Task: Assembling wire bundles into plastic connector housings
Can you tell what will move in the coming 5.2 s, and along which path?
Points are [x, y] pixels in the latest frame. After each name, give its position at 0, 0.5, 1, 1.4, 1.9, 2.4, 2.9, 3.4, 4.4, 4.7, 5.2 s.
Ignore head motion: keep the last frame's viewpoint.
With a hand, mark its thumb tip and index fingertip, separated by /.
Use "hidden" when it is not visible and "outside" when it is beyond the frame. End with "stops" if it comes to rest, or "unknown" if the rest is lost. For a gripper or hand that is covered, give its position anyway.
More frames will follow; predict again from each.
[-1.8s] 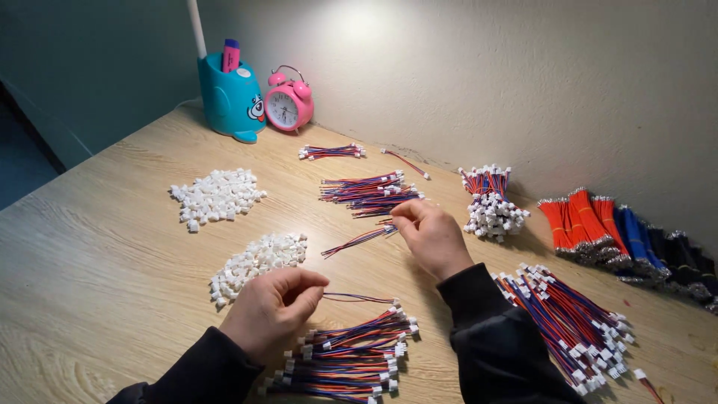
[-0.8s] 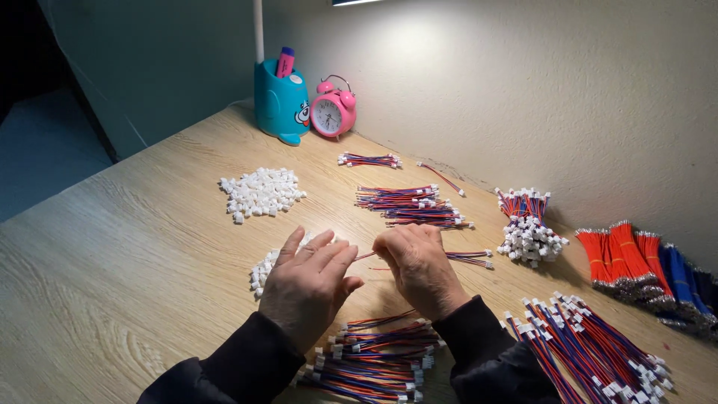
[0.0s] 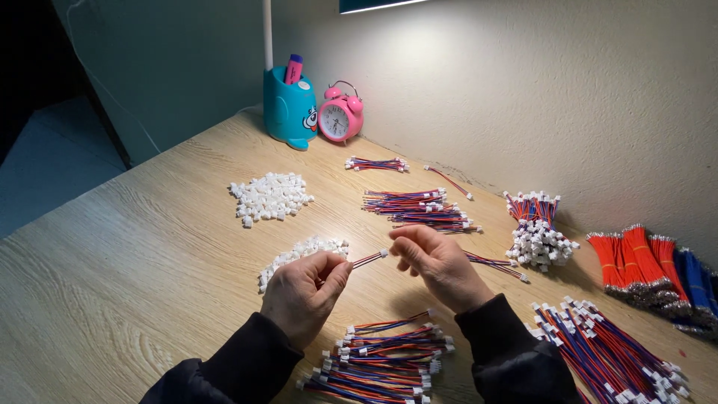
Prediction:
red, blue and black wire bundle: [357, 264] [377, 264] [360, 280] [363, 268] [361, 273] [368, 259] [365, 278] [373, 284] [367, 271] [363, 274] [360, 274]
left hand: [348, 267]/[348, 277] [348, 272]/[350, 281] [352, 274]/[351, 283] [342, 265]/[349, 268] [341, 262]/[344, 264] [324, 246]/[329, 247] [369, 289]/[365, 271] [358, 287]/[354, 300] [344, 267]/[350, 271] [352, 273]/[352, 277] [352, 271]/[353, 276]
right hand: [397, 243]/[388, 237] [410, 236]/[408, 256] [367, 278]/[364, 277] [379, 269]/[375, 277] [369, 279]/[365, 281] [392, 264]/[382, 266] [369, 282]/[369, 262] [388, 277]/[384, 255] [376, 273]/[377, 282] [374, 275]/[372, 283] [363, 270]/[365, 276]

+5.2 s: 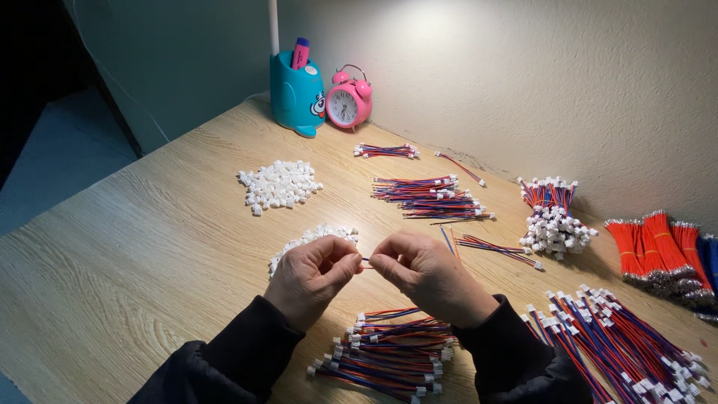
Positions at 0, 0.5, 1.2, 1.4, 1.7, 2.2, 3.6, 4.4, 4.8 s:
red, blue and black wire bundle: [369, 260] [391, 249] [398, 243] [401, 242] [400, 245] [378, 262] [379, 258] [379, 262] [378, 264]
left hand: [362, 257]/[363, 261] [362, 245]/[361, 224] [344, 255]/[345, 237] [367, 254]/[364, 246] [369, 249]/[367, 242] [364, 252]/[369, 249] [356, 251]/[364, 245] [361, 257]/[373, 254] [360, 256]/[372, 258]
right hand: [372, 256]/[374, 262] [395, 248]/[394, 252] [402, 241]/[400, 247] [404, 240]/[402, 245] [402, 244]/[399, 249] [381, 260]/[386, 274] [381, 254]/[388, 268] [382, 258]/[391, 273] [383, 263]/[392, 275]

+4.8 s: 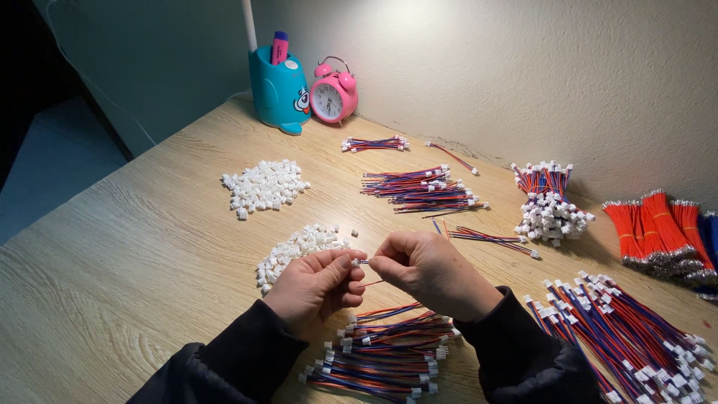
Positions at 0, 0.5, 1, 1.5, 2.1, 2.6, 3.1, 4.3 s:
left hand: [350, 257]/[363, 258] [353, 258]/[367, 262] [354, 261]/[363, 262] [354, 259]/[360, 258] [352, 255]/[359, 256] [345, 250]/[348, 244] stops
right hand: [373, 263]/[383, 275] [373, 264]/[386, 277] [378, 266]/[381, 276] [373, 265]/[379, 274] [368, 260]/[366, 265] [362, 267]/[364, 265] [372, 265]/[374, 268] [369, 261]/[376, 259]

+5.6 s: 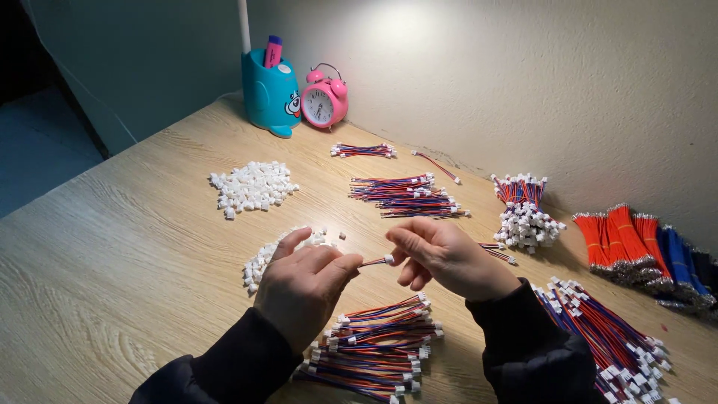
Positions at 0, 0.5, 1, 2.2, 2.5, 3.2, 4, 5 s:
red, blue and black wire bundle: [366, 264] [356, 263] [372, 256] [355, 258] [356, 260] [363, 259] [373, 248] [360, 263]
left hand: [358, 264]/[359, 261] [363, 271]/[356, 244] [342, 261]/[340, 278] [345, 255]/[345, 264] [345, 260]/[343, 264] [323, 232]/[323, 227] [345, 227]/[348, 224] [342, 252]/[349, 253]
right hand: [391, 234]/[391, 248] [372, 261]/[369, 263] [400, 241]/[395, 246] [367, 259]/[366, 264] [358, 264]/[354, 257] [366, 262]/[365, 267] [377, 252]/[373, 256] [362, 262]/[369, 278]

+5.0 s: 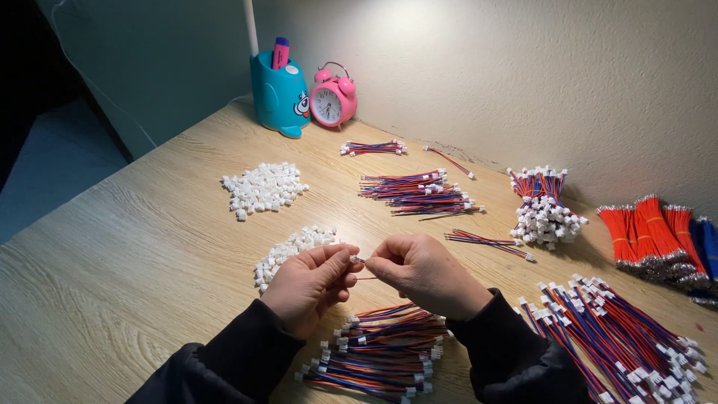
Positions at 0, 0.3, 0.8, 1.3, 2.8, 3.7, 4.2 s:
red, blue and black wire bundle: hidden hidden hidden hidden hidden [478, 239] [449, 233]
left hand: [349, 253]/[357, 254] [353, 257]/[360, 256] [354, 257]/[359, 261] [346, 254]/[344, 245] [345, 250]/[344, 239] [383, 310]/[385, 288] [382, 314]/[385, 304]
right hand: [369, 262]/[376, 279] [369, 264]/[377, 277] [362, 265]/[367, 276] [359, 266]/[363, 267] [359, 257]/[364, 262] [511, 246]/[509, 240] [488, 252]/[490, 244]

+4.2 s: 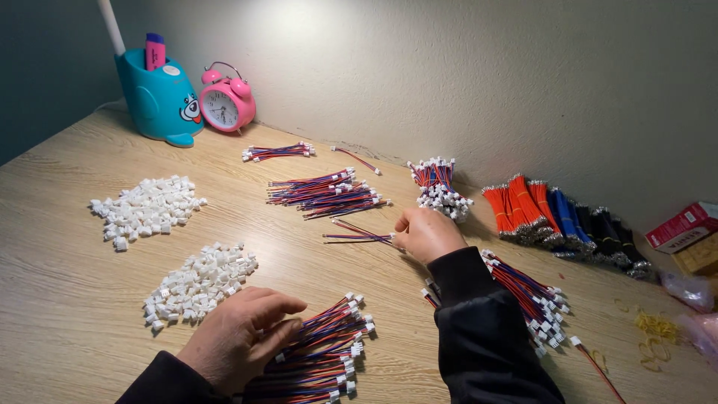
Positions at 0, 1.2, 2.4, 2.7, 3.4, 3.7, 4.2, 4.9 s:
red, blue and black wire bundle: [362, 230] [289, 264] [274, 269] [269, 271] [271, 275] [271, 276] [280, 267] [283, 265]
left hand: [300, 325]/[303, 314] [260, 278]/[263, 290] [262, 272]/[264, 274] [253, 270]/[258, 283] [260, 273]/[260, 278] [261, 272]/[263, 279] [239, 269]/[242, 260] [250, 284]/[253, 262]
right hand: [399, 243]/[401, 235] [307, 267]/[315, 260] [286, 268]/[285, 275] [272, 273]/[277, 278] [275, 276]/[282, 284] [275, 277]/[281, 285] [283, 265]/[282, 271] [286, 264]/[288, 268]

